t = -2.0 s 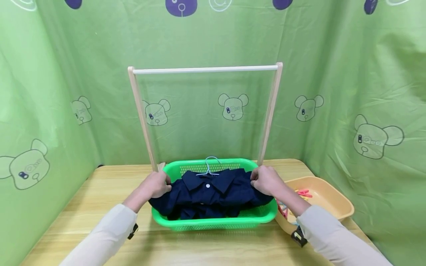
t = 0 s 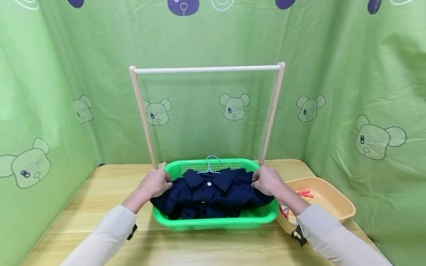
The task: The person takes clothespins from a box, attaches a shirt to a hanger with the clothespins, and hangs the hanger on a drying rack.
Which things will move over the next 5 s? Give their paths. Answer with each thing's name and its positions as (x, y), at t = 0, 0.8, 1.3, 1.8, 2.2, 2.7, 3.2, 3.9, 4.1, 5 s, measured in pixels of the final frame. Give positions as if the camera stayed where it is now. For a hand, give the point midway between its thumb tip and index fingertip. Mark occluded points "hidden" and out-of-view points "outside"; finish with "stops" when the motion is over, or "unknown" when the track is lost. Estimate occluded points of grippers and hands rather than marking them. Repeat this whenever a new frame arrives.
navy collared shirt: (210, 194) (210, 191) (210, 189) (210, 185) (211, 183) stops
light blue wire hanger: (209, 169) (210, 161) (211, 156) (211, 148) (213, 144) (215, 140) stops
left hand: (183, 183) (182, 177) (182, 172) (180, 168) (180, 165) (178, 164) (175, 165) stops
right hand: (261, 184) (263, 179) (265, 176) (268, 170) (269, 165) (271, 162) stops

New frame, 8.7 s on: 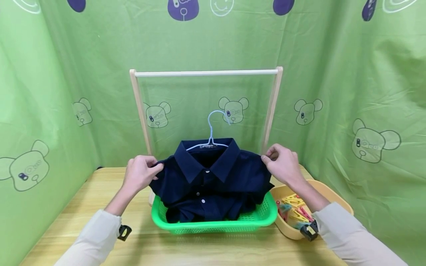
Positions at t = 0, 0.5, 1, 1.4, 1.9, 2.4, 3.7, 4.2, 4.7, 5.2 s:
right hand: (274, 156) (280, 155) (289, 165) (291, 175) (291, 185) (293, 190) (303, 198) unknown

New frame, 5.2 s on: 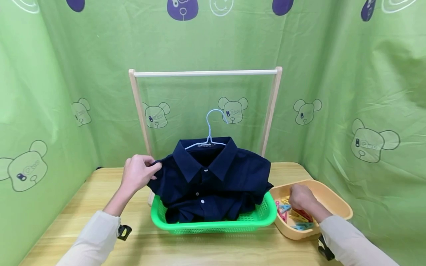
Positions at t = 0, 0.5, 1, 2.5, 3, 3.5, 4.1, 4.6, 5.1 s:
yellow clothespin: hidden hidden (287, 202) (291, 197) (290, 196) (288, 195) (291, 197) (291, 194) (291, 191)
right hand: (301, 199) (302, 199) (303, 199) (305, 197) (307, 197) (304, 198) (304, 192) (303, 189) (299, 183)

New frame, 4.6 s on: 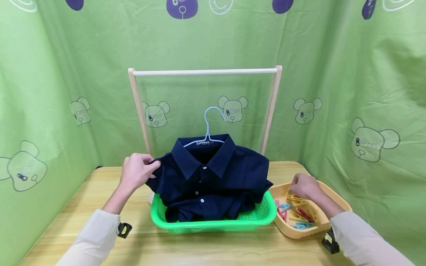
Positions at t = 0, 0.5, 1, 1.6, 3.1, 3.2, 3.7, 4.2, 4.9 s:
yellow clothespin: (290, 194) (290, 191) (290, 190) (287, 182) (280, 169) (280, 168) (276, 164) (264, 161) (252, 158)
right hand: (302, 189) (299, 182) (297, 183) (292, 176) (286, 165) (285, 164) (281, 161) (270, 157) (258, 154)

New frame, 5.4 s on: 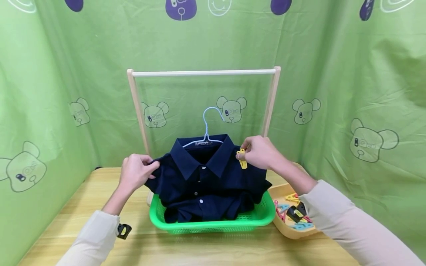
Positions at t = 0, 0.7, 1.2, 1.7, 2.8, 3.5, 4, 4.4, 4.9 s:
yellow clothespin: (242, 159) (230, 158) (222, 156) (212, 155) (193, 149) (180, 150) (175, 150) (173, 150) (172, 151)
right hand: (249, 153) (238, 153) (230, 152) (224, 152) (206, 149) (193, 149) (189, 149) (187, 150) (186, 151)

